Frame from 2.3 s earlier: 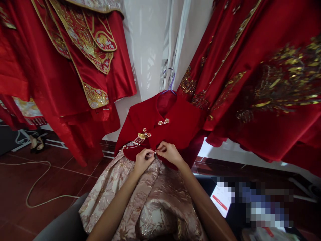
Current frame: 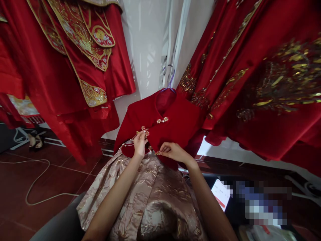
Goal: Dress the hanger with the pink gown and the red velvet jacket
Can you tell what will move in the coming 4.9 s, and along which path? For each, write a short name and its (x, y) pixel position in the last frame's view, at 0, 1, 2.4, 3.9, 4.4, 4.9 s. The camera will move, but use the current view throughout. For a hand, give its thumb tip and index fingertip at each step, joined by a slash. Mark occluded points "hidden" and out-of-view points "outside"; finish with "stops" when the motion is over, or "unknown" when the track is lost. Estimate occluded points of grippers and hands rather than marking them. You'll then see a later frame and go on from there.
red velvet jacket: (162, 130) (166, 131) (164, 109) (126, 141) stops
pink brocade gown: (148, 197) (148, 197) (148, 197) (146, 178) stops
left hand: (145, 132)/(146, 131) (164, 124)/(163, 120) (143, 109)/(144, 95) (134, 135)/(134, 133) (141, 105)/(143, 105) (130, 121)/(132, 123)
right hand: (160, 154)/(161, 152) (165, 156)/(164, 154) (166, 110)/(185, 109) (202, 113)/(209, 113) (207, 115)/(203, 115) (202, 136)/(200, 136)

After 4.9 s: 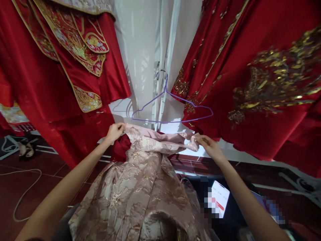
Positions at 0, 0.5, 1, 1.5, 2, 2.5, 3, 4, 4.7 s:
red velvet jacket: (120, 149) (120, 149) (120, 149) (120, 149) (120, 149) (120, 149) (120, 149) (120, 141) (131, 131)
purple wire hanger: (167, 102) (167, 102) (153, 105) (156, 105) (161, 104) stops
left hand: (125, 126)/(127, 127) (166, 132)/(165, 135) (148, 133)/(149, 135) (159, 136)/(157, 138) (144, 120)/(145, 122) (122, 122)/(123, 121) (133, 108)/(135, 109) (127, 127)/(126, 130) (150, 93)/(149, 93)
right hand: (197, 139)/(195, 139) (183, 138)/(182, 135) (197, 131)/(197, 131) (187, 120)/(187, 119) (188, 106)/(189, 106) (189, 104)/(191, 105) (188, 105)/(189, 106) (187, 107)/(188, 107) (185, 108)/(186, 111)

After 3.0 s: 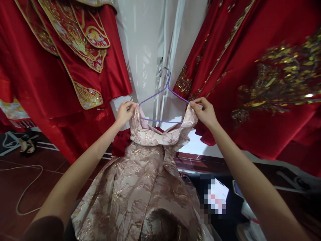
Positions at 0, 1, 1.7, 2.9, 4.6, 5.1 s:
red velvet jacket: (122, 142) (122, 138) (138, 128) (128, 126) stops
pink brocade gown: (143, 182) (144, 183) (150, 184) (143, 183) stops
left hand: (135, 106)/(137, 106) (128, 125)/(127, 127) (153, 90)/(151, 90) (142, 101)/(139, 106) stops
right hand: (191, 103)/(192, 104) (190, 105)/(191, 105) (189, 106)/(189, 109) (160, 122)/(159, 120) unknown

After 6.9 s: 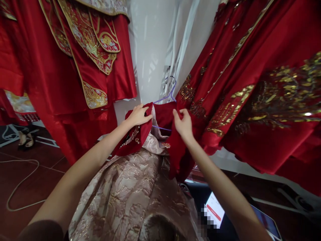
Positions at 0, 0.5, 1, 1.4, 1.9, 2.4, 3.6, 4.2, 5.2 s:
red velvet jacket: (177, 137) (169, 131) (162, 137) (161, 137) (162, 138) (163, 137) (165, 133) stops
left hand: (151, 115)/(148, 112) (144, 118)/(144, 115) (156, 131)/(155, 125) (155, 132)/(156, 129) (158, 132)/(158, 131) (160, 131)/(158, 132) (158, 139)/(160, 135) (140, 138)/(139, 133) (141, 135)/(141, 132)
right hand: (173, 112)/(177, 117) (172, 129)/(176, 125) (165, 128)/(163, 125) (162, 130)/(162, 126) (161, 130)/(160, 125) (160, 131)/(160, 122) (169, 148)/(169, 144) (150, 140)/(147, 135) (146, 134)/(144, 131)

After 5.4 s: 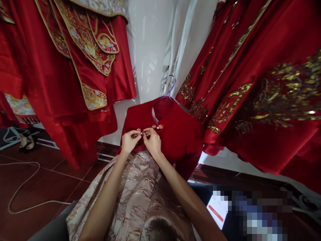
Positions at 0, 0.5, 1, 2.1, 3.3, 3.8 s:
left hand: (140, 135)/(141, 133) (139, 153)/(139, 146) (140, 150)/(136, 144) (144, 157)/(140, 154) (144, 157)/(145, 153) (143, 158)/(142, 153)
right hand: (146, 134)/(144, 132) (154, 155)/(152, 152) (148, 159)/(151, 156) (152, 157)/(156, 155) (148, 154)/(147, 153) (155, 153)/(154, 149)

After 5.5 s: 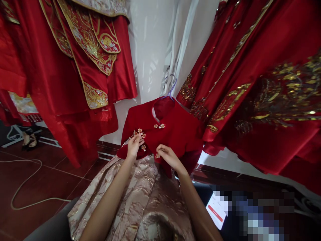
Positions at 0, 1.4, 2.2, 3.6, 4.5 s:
red velvet jacket: (163, 134) (166, 135) (163, 138) hidden (125, 143)
pink brocade gown: (142, 199) (142, 199) (142, 199) (142, 199) (145, 182)
left hand: (141, 135)/(143, 135) (161, 129)/(160, 127) (158, 123)/(159, 123) unknown
right hand: (158, 152)/(158, 154) (165, 160)/(165, 161) (162, 134)/(162, 132) unknown

